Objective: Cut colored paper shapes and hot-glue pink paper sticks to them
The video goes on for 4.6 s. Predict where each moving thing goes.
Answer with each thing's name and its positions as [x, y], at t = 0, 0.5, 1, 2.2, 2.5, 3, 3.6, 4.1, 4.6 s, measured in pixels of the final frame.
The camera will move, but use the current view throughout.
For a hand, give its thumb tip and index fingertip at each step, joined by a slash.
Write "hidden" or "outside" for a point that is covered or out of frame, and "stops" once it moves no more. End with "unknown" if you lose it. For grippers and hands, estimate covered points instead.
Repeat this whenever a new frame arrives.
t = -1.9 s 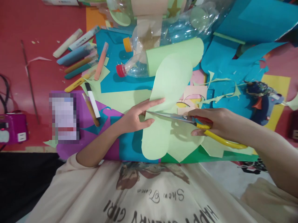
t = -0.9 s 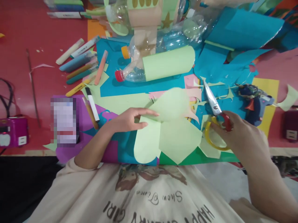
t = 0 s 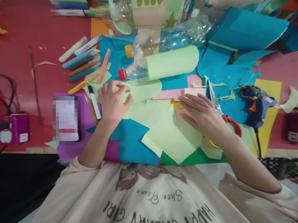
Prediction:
longer rounded light green paper piece: [143, 91] [142, 88] [142, 88] [142, 88] [142, 88] [142, 88] [141, 93] [186, 95] [160, 99]
shorter rounded light green paper piece: [130, 109] [129, 100] stops
pink paper sheet: [175, 95] [173, 116] [187, 95] [169, 118] [168, 124] [170, 127] stops
left hand: [130, 95]/[131, 94] [137, 97]/[139, 90] [132, 94]/[140, 83] [142, 103]/[146, 93] [149, 112]/[155, 106] [165, 142]/[174, 127] [165, 143]/[174, 126] [165, 141]/[174, 128] [166, 140]/[169, 121]
right hand: [182, 112]/[174, 103] [207, 146]/[194, 143] [219, 99]/[223, 88] [198, 128]/[197, 122] [197, 131]/[192, 127] [185, 108]/[181, 107] [154, 93]/[155, 87] [196, 78]/[189, 80] [168, 91]/[156, 86]

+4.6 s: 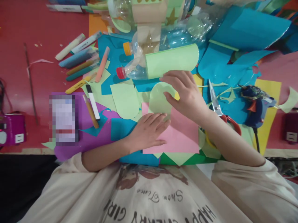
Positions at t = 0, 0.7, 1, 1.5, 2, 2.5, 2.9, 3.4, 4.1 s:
longer rounded light green paper piece: [160, 99] [155, 94] stops
white marker with black ends: [94, 104] [92, 96] [89, 114] [189, 89] [195, 83] [190, 83] [185, 86] [210, 71] [193, 93]
black marker cap: [89, 89] [89, 87] hidden hidden hidden hidden hidden [199, 96] hidden
left hand: [166, 140]/[169, 121] [168, 143]/[166, 123] [166, 142]/[165, 119] [165, 140]/[166, 114] [164, 141]/[164, 112] [165, 141]/[165, 112] unknown
right hand: [168, 91]/[156, 85] [87, 123]/[89, 116] [89, 113]/[90, 113] [186, 91]/[182, 89] [192, 86]/[188, 85] [186, 88]/[184, 89] [182, 91]/[182, 94] [203, 77]/[196, 79] [182, 94]/[181, 93]

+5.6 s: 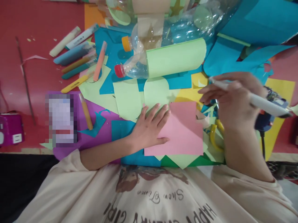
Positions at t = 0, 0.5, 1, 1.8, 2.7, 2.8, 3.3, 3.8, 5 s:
pink paper sheet: [174, 129] [174, 129] [174, 129] [174, 129] [174, 129] [174, 129] [167, 136] [185, 133] [157, 143]
white marker with black ends: [249, 98] [224, 111] [184, 119] [185, 109] [126, 99] [121, 97] stops
black marker cap: hidden [206, 100] [159, 116] [157, 110] [116, 80] [116, 81] [115, 87] stops
left hand: [167, 137]/[169, 112] [167, 128]/[167, 113] [161, 120]/[163, 114] [157, 113]/[155, 109] [121, 82]/[120, 71] [138, 94]/[139, 81] [153, 113]/[156, 98] [157, 114]/[159, 101] [162, 122]/[168, 122]
right hand: [222, 85]/[210, 86] [203, 105]/[206, 100] [164, 121]/[173, 104] [178, 103]/[175, 110] [178, 108]/[179, 103] [178, 109]/[179, 105] [177, 111]/[180, 112] [204, 118]/[207, 121] [170, 107]/[171, 110]

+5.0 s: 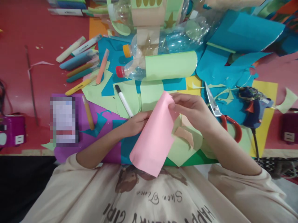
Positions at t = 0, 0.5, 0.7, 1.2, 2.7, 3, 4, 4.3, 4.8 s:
pink paper sheet: [156, 135] [165, 142] [163, 135] [165, 137] stops
left hand: [160, 120]/[166, 120] [164, 116]/[159, 112] [161, 112]/[154, 108] [159, 108]/[152, 112] [156, 104]/[153, 114] [154, 104]/[153, 113] [155, 106]/[154, 107] [154, 106]/[155, 103] [155, 106]/[156, 103]
right hand: [167, 106]/[168, 109] [157, 114]/[161, 109] [161, 114]/[164, 110] [161, 114]/[175, 114] [164, 109]/[176, 113] stops

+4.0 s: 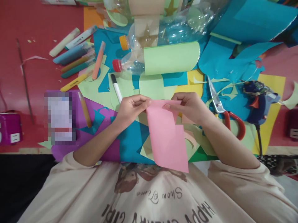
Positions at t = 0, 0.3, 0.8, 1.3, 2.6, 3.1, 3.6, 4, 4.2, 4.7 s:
pink paper sheet: [166, 134] [165, 135] [167, 134] [166, 135] [166, 125] [167, 115] [173, 114] [175, 111] [175, 109] [177, 102]
left hand: [154, 102]/[153, 103] [153, 102]/[154, 99] [154, 102]/[155, 99] [153, 103]/[154, 99] [153, 109]/[151, 88] [149, 104]/[156, 93] [154, 109]/[163, 112] [154, 111]/[164, 116] [154, 112]/[164, 116] [155, 116]/[164, 122]
right hand: [161, 107]/[177, 110] [161, 108]/[175, 110] [162, 106]/[175, 109] [162, 106]/[170, 111] [164, 92]/[168, 98] [171, 80]/[177, 87] [173, 79]/[176, 85] [179, 77]/[180, 82] [180, 74]/[181, 79] [186, 66]/[188, 73]

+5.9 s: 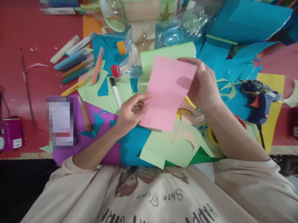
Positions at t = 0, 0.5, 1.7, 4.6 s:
scissors with red and yellow handles: [226, 119] [226, 119] [226, 119] [213, 121]
pink paper sheet: [167, 93] [170, 72] [163, 119] [142, 104]
left hand: [150, 106]/[151, 98] [153, 104]/[155, 83] [113, 85]/[132, 77] [121, 114]/[115, 98]
right hand: [191, 64]/[177, 66] [162, 104]/[165, 107] [178, 113]/[186, 116] [212, 134]/[205, 117]

